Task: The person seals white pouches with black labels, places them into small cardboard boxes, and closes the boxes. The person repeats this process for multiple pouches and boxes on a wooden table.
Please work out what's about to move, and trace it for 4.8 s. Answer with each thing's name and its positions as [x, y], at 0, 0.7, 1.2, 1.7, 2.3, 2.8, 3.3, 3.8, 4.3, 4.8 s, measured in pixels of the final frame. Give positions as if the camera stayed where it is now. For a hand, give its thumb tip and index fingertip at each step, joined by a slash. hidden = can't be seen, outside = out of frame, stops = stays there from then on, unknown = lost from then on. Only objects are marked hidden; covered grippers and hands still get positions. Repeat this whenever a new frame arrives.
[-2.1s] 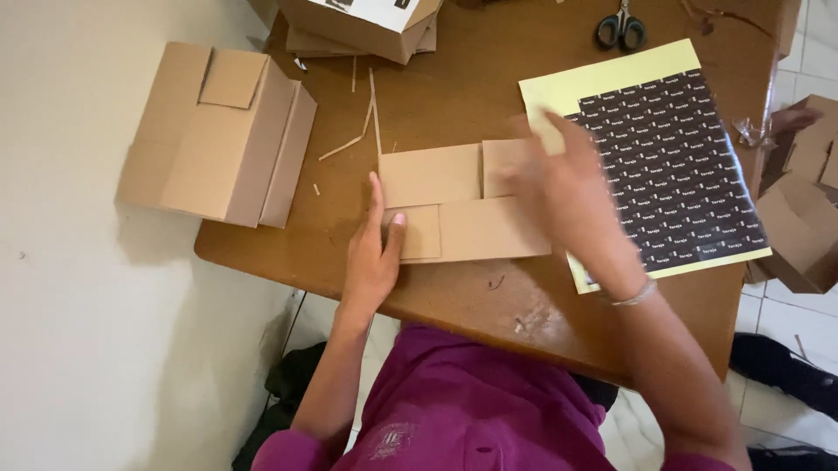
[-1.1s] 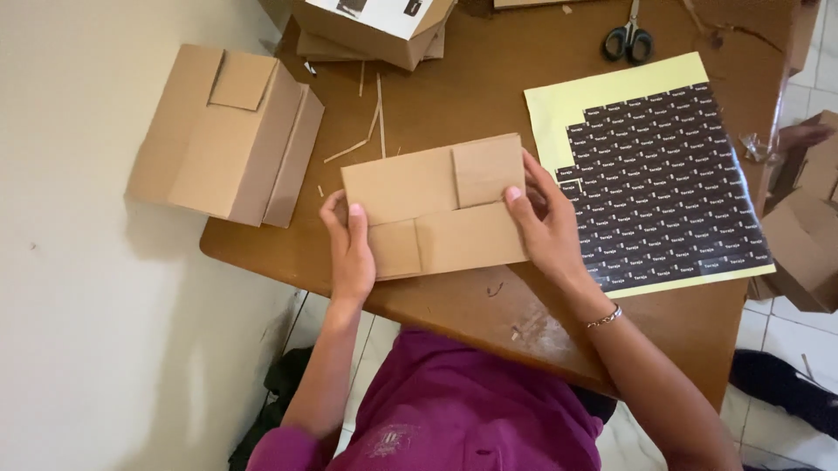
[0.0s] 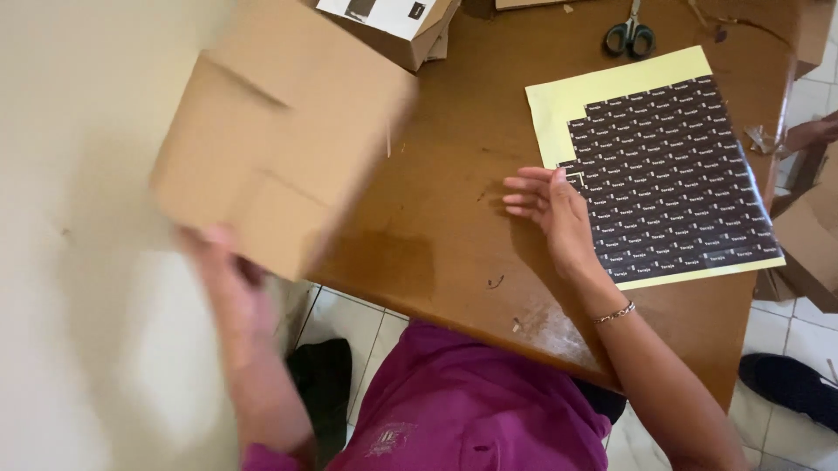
small closed cardboard box: [281, 137] [190, 118] stops
small cardboard box with white pouch inside: [390, 24] [390, 24] [390, 24] [397, 12] [498, 101] [484, 196] [476, 182] [473, 182] [460, 181] [461, 181]
left hand: [237, 216]/[217, 191] [179, 211]/[75, 218] [233, 177]/[177, 139] [332, 40]/outside [454, 133]/[475, 118] [504, 352]/[510, 285] [473, 252]/[470, 257] [447, 214]/[483, 186] [462, 209]/[477, 181] [357, 214]/[315, 187]
right hand: [566, 172]/[522, 172] [532, 182]/[499, 192] [521, 190]/[493, 199] [501, 207]/[486, 209] [594, 173]/[568, 158] [667, 162]/[614, 131] [581, 175]/[588, 124] [589, 170]/[595, 125] [519, 193]/[515, 145] [490, 216]/[476, 187]

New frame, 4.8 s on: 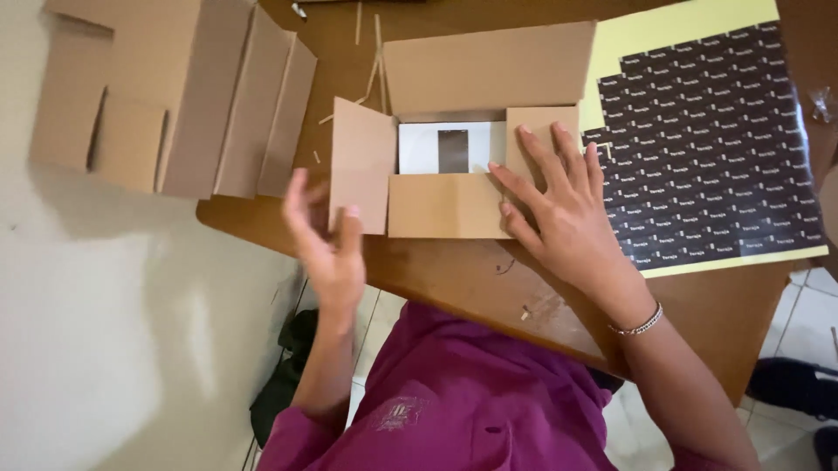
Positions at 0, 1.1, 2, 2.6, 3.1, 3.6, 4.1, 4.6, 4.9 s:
left hand: [351, 209]/[300, 174] [365, 207]/[360, 161] [355, 218]/[347, 170] [365, 208]/[347, 164] [384, 212]/[358, 167] [374, 215]/[407, 177] [467, 219]/[466, 183] [384, 206]/[441, 184] [372, 207]/[450, 186]
right hand: [507, 204]/[491, 170] [441, 206]/[447, 172] [459, 195]/[472, 182] [525, 231]/[538, 255] [560, 230]/[578, 222] [569, 232]/[579, 235] [569, 247]/[576, 220] [569, 236]/[578, 193] [567, 235]/[577, 187]

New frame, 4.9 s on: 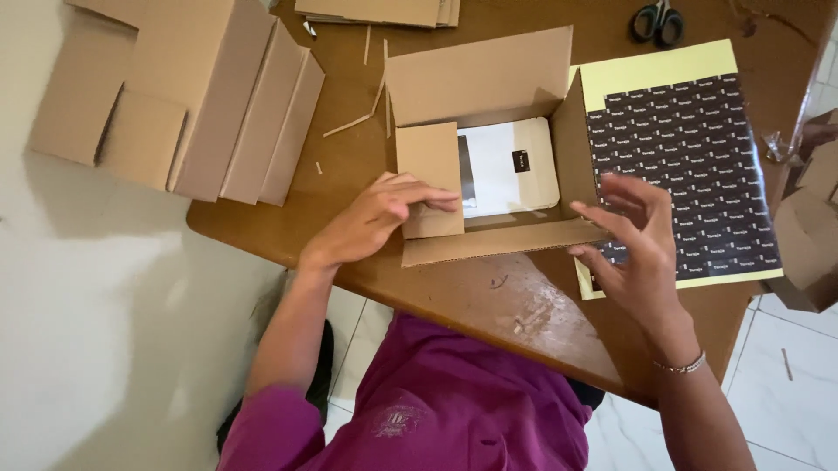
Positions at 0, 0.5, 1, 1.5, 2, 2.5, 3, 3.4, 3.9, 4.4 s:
small cardboard box with white pouch inside: [481, 170] [479, 157] [477, 159] [483, 161] [491, 174] [479, 179] [472, 176] [457, 199] [457, 198] [455, 189]
left hand: [396, 209]/[460, 196] [426, 225]/[439, 196] [425, 197]/[404, 141] [417, 126]/[374, 65] [405, 192]/[426, 182] [409, 185]/[391, 148] [451, 187]/[464, 173] [456, 177]/[451, 132] [466, 172]/[465, 111] [466, 126]/[458, 104]
right hand: [565, 246]/[576, 203] [600, 201]/[636, 174] [561, 212]/[569, 177] [520, 229]/[521, 196] [530, 206]/[531, 193] [494, 183]/[496, 129] [511, 129]/[528, 108] [522, 190]/[523, 166] [483, 163]/[503, 140] [491, 149]/[469, 82]

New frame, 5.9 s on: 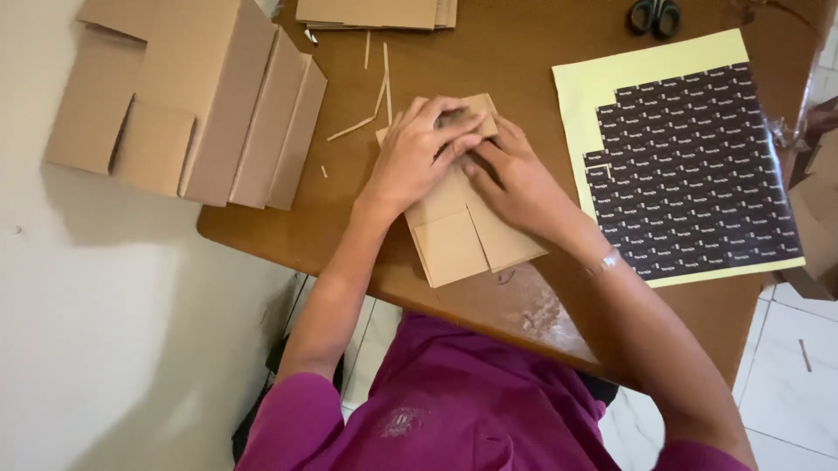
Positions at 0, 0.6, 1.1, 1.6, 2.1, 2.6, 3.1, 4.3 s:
small cardboard box with white pouch inside: [461, 191] [456, 191] [463, 191] [468, 192] [474, 205] [466, 159] [464, 191] [459, 193]
left hand: [476, 137]/[480, 123] [478, 147]/[477, 127] [423, 159]/[380, 120] [423, 162]/[380, 114] [424, 158]/[384, 120] [406, 206]/[401, 137] [424, 219]/[423, 164] [523, 288]/[502, 224]
right hand: [464, 167]/[464, 144] [477, 187]/[492, 124] [466, 157]/[506, 108] [494, 139]/[494, 107] [519, 146]/[518, 107] [520, 219]/[540, 150] [510, 259]/[489, 241] [447, 144]/[465, 99]

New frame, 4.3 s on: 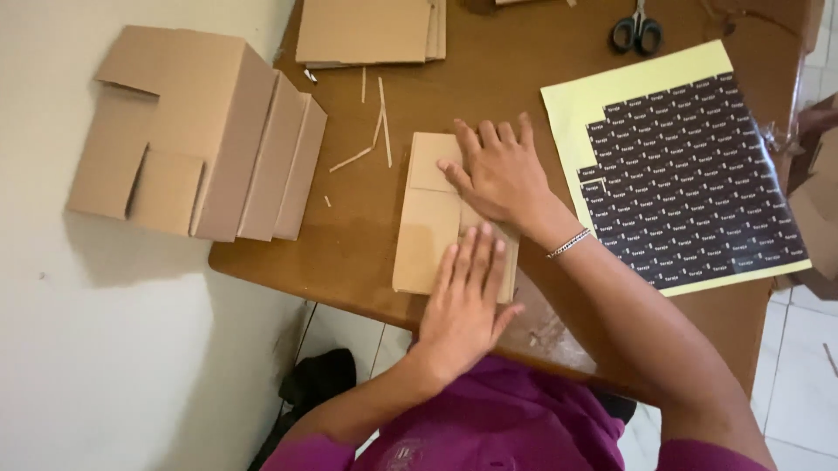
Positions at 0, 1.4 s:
small cardboard box with white pouch inside: [458, 216] [429, 231]
left hand: [527, 305]/[502, 243] [355, 254]/[333, 227]
right hand: [445, 169]/[459, 125] [488, 175]/[486, 135]

